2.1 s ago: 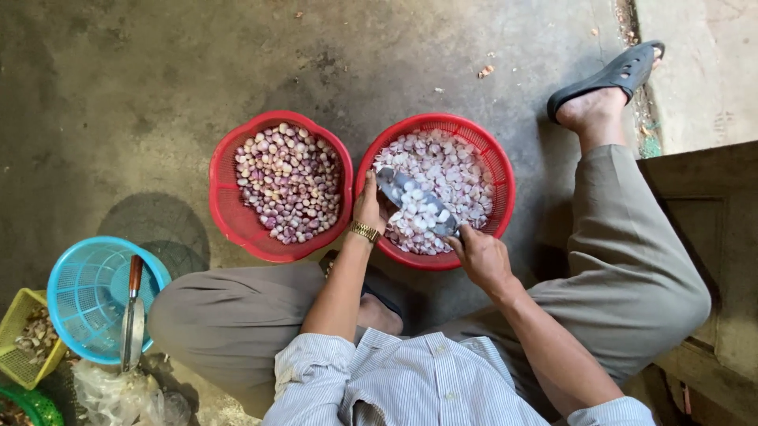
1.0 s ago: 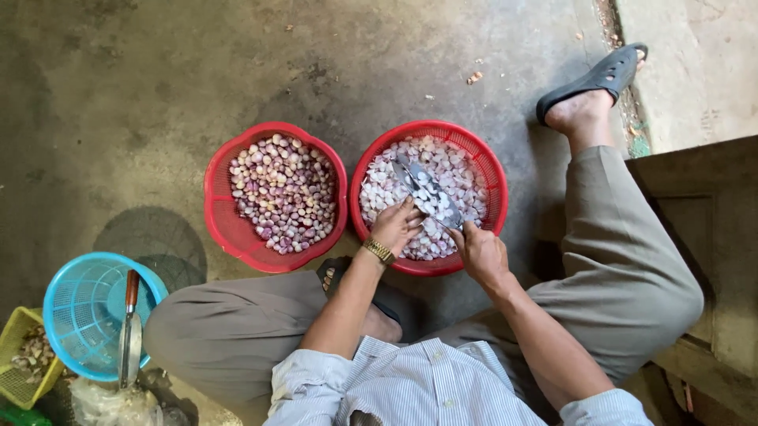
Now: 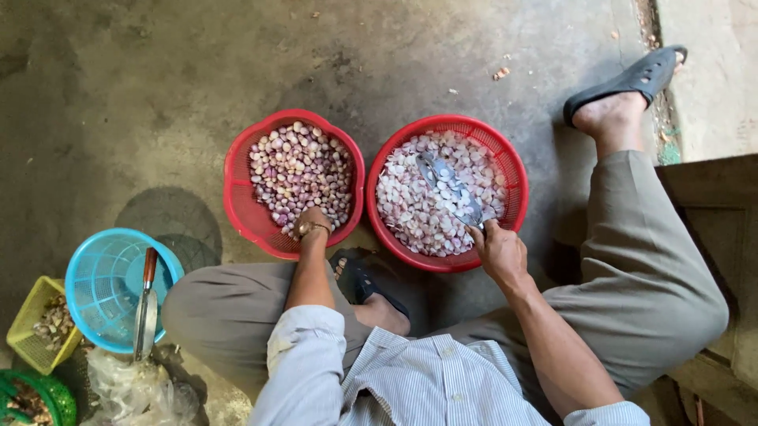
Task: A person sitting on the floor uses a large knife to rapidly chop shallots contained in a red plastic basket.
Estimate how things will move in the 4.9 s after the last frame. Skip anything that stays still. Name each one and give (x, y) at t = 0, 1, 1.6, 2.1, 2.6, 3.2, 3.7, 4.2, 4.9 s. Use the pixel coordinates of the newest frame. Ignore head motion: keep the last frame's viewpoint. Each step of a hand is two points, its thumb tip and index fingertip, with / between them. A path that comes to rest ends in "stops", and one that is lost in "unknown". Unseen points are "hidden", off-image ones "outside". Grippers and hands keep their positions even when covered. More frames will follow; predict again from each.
large wide-bladed slicing knife: (451, 191) (444, 193) (443, 193) (435, 205) (438, 204) (438, 205) (452, 185) (446, 194) (431, 199)
left hand: (327, 224)/(321, 225) (406, 188)/(407, 183) (417, 188)/(420, 199) (413, 182)/(416, 185) (421, 178)/(420, 190) (419, 185)/(419, 193) (430, 203)/(428, 205) (326, 209)/(324, 217) (403, 194)/(409, 184)
right hand: (470, 229)/(486, 238) (470, 233)/(481, 235) (465, 234)/(480, 241) (464, 240)/(479, 247) (465, 238)/(480, 246) (464, 242)/(479, 249) (474, 228)/(489, 230) (473, 232)/(487, 228) (457, 238)/(470, 238)

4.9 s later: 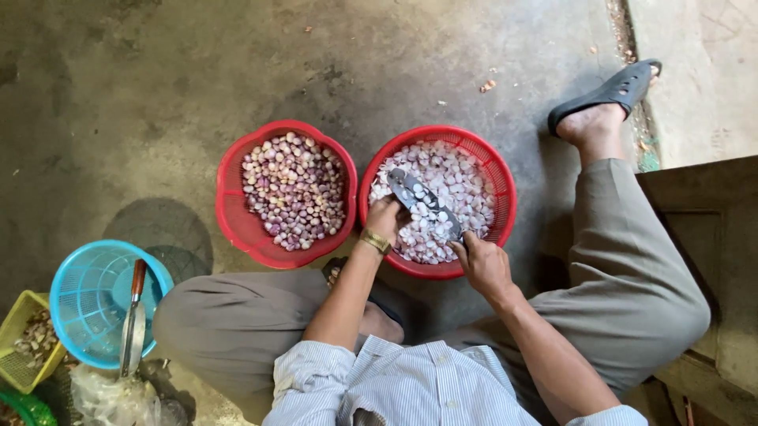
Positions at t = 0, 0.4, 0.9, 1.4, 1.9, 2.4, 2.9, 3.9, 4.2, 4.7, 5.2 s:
large wide-bladed slicing knife: (426, 206) (436, 201) (438, 203) (437, 204) (439, 204) (439, 199) (426, 217) (445, 203) (434, 207) (452, 196) (439, 202)
left hand: (399, 202)/(405, 192) (407, 192)/(415, 198) (413, 199)/(417, 212) (406, 187)/(408, 201) (334, 228)/(332, 229) (375, 181)/(370, 183) (385, 184)/(402, 190) (420, 195)/(421, 207) (415, 195)/(410, 202) (378, 202)/(378, 184) (320, 221)/(319, 223)
right hand: (452, 244)/(465, 244) (458, 241)/(472, 245) (458, 242)/(474, 247) (459, 243)/(473, 241) (463, 241)/(476, 237) (461, 240)/(472, 236) (457, 250)/(467, 246) (461, 240)/(476, 247) (458, 247)/(472, 251) (468, 237)/(483, 243) (462, 240)/(474, 240)

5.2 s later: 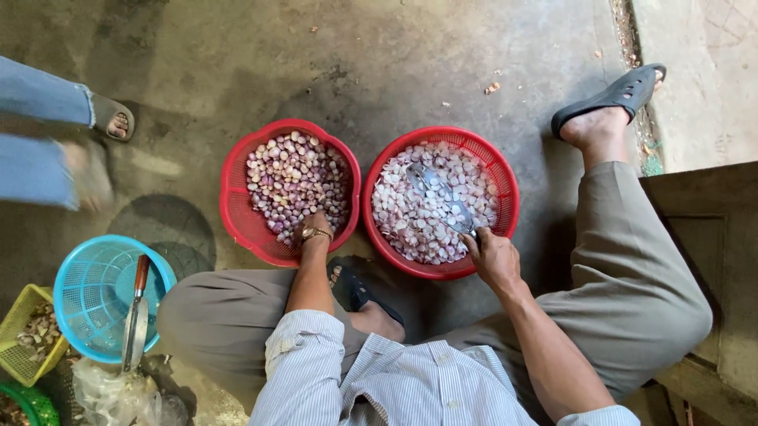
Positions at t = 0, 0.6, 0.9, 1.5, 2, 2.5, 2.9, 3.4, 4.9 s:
left hand: (323, 217)/(321, 219) (368, 173)/(375, 182) (385, 180)/(403, 188) (405, 182)/(418, 192) (412, 184)/(411, 204) (418, 189)/(412, 206) (363, 184)/(363, 179) (331, 212)/(329, 218) (410, 184)/(418, 198)

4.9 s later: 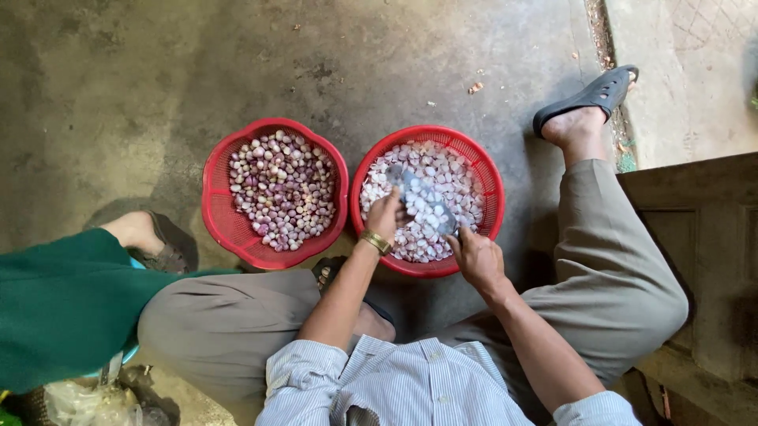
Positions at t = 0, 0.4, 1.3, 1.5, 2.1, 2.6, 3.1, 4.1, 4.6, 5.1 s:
large wide-bladed slicing knife: (424, 201) (433, 191) (443, 192) (432, 195) (429, 200) (427, 196) (425, 197) (423, 203) (437, 196) (431, 196)
left hand: (395, 183)/(403, 197) (402, 185)/(407, 194) (293, 220)/(271, 215) (291, 210)/(288, 212) (313, 211)/(305, 216) (371, 182)/(373, 166) (408, 203)/(412, 201) (408, 194)/(401, 203) (348, 184)/(350, 180) (311, 199)/(314, 203)
right hand: (446, 239)/(460, 240) (451, 235)/(466, 239) (459, 229)/(469, 230) (454, 233)/(464, 232) (450, 237)/(460, 234) (446, 238)/(455, 235) (447, 238)/(458, 238) (447, 244)/(462, 248) (456, 235)/(470, 240) (452, 237)/(464, 238)

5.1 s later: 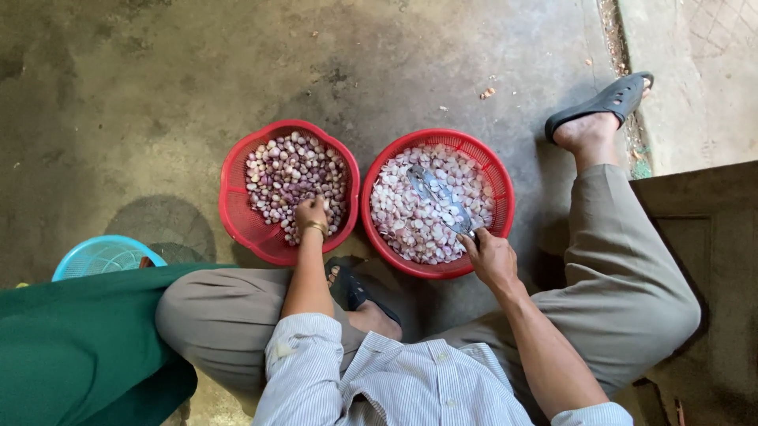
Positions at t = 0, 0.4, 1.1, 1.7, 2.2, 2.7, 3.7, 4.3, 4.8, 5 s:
large wide-bladed slicing knife: (441, 199) (427, 202) (440, 193) (441, 195) (434, 204) (443, 196) (428, 211) stops
left hand: (323, 200)/(325, 203) (380, 184)/(383, 177) (414, 202)/(419, 199) (421, 200)/(427, 213) (393, 186)/(411, 194) (403, 197)/(408, 197) (398, 189)/(404, 196) (406, 188)/(410, 197) (418, 194)/(415, 205) (408, 192)/(407, 205)

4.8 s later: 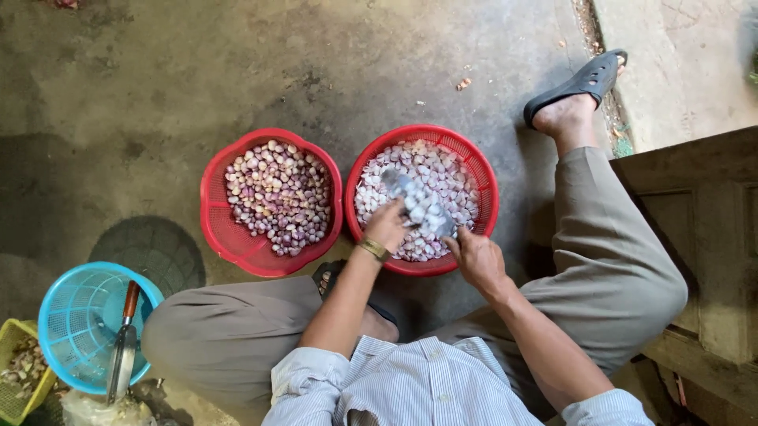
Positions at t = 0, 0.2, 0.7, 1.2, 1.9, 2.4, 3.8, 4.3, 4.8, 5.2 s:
left hand: (403, 193)/(401, 204) (393, 192)/(393, 204) (405, 194)/(403, 208) (359, 183)/(354, 179) (302, 209)/(297, 207) (371, 195)/(375, 196) (398, 190)/(393, 204) (388, 201)/(390, 202) (284, 188)/(270, 166) (301, 207)/(301, 196)

